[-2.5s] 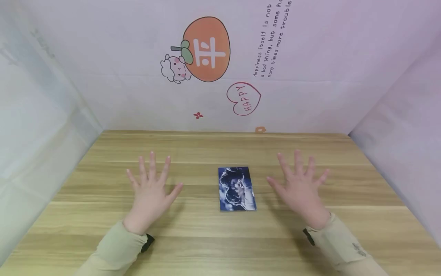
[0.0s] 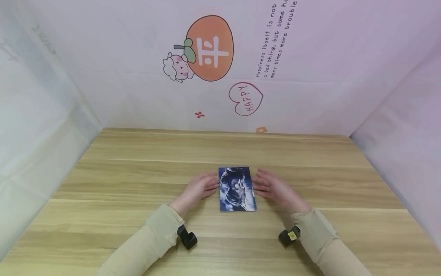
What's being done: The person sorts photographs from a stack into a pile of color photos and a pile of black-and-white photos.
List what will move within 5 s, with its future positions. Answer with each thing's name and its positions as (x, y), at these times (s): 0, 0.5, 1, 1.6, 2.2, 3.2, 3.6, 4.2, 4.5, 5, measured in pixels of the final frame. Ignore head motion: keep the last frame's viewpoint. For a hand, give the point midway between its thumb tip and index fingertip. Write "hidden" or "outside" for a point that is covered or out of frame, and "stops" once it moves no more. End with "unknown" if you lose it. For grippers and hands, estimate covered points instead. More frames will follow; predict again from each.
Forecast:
blue-toned color photo: (237, 189) (237, 188) (239, 185) (236, 189) (211, 183) (172, 181) stops
left hand: (220, 176) (220, 176) (223, 178) (223, 183) (199, 176) (163, 176) (162, 178) (162, 178) (161, 177) (167, 166)
right hand: (264, 171) (263, 171) (266, 171) (258, 180) (233, 175) (194, 173) (191, 175) (191, 176) (191, 175) (198, 166)

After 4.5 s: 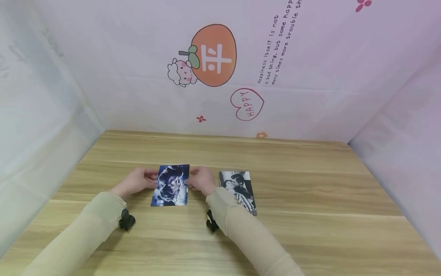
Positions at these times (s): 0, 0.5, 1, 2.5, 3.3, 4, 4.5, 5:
black-and-white photo of couple with striped clothing: (238, 191) (238, 191) (238, 191) (242, 191) (241, 191) (241, 190) (244, 187) (249, 184)
left hand: (163, 179) (168, 168) (195, 167) (224, 184) (226, 189) (227, 188) (229, 181) (234, 180)
right hand: (192, 177) (199, 169) (215, 167) (256, 182) (254, 185) (255, 184) (260, 180) (265, 177)

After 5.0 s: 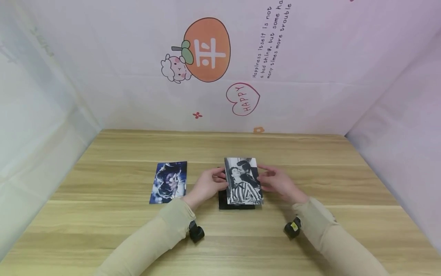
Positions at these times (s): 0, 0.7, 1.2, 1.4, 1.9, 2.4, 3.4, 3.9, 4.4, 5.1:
black-and-white photo of couple with striped clothing: (243, 180) (262, 180) (277, 181) (280, 183) stops
dark warm-toned color portrait photo: (224, 199) (224, 199) (224, 199) (224, 199) (224, 199) (224, 199) (224, 199) (235, 189) stops
left hand: (231, 176) (250, 175) (262, 176) (266, 178) (267, 181) (268, 179) (227, 171) (223, 176) stops
right hand: (262, 172) (281, 171) (292, 174) (297, 176) (297, 177) (301, 177) (264, 171) (254, 176) stops

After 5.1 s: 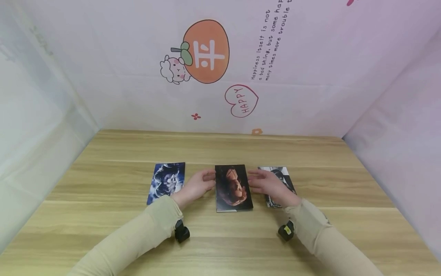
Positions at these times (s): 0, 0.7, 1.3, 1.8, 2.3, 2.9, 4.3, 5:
dark warm-toned color portrait photo: (233, 186) (232, 183) (219, 180) (191, 176) (171, 182) (167, 183) stops
left hand: (221, 177) (220, 176) (207, 172) (178, 169) (160, 176) (156, 179) (169, 169) (202, 169)
right hand: (253, 176) (252, 175) (241, 171) (213, 168) (192, 172) (188, 173) (199, 166) (231, 168)

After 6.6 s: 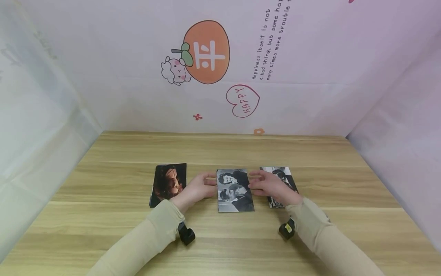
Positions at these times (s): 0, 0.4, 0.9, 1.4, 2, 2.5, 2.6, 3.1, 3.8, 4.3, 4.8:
black-and-white portrait photo of two people: (234, 189) (235, 189) (235, 191) (235, 186) (244, 184) (265, 182) (269, 182) (284, 186) stops
left hand: (223, 182) (223, 182) (223, 182) (224, 181) (232, 181) (251, 177) (255, 177) (268, 181) (269, 185) (267, 184) (268, 181)
right hand: (254, 180) (254, 180) (255, 180) (256, 176) (264, 172) (283, 171) (287, 172) (297, 176) (298, 179) (297, 180) (301, 178)

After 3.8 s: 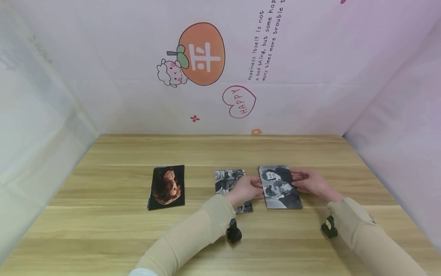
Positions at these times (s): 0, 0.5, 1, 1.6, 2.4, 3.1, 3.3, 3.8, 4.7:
left hand: (267, 185) (265, 184) (266, 181) (248, 169) (225, 173) (219, 181) stops
right hand: (295, 178) (295, 179) (299, 177) (285, 172) (258, 174) (250, 184) (250, 185) (250, 184) (250, 179)

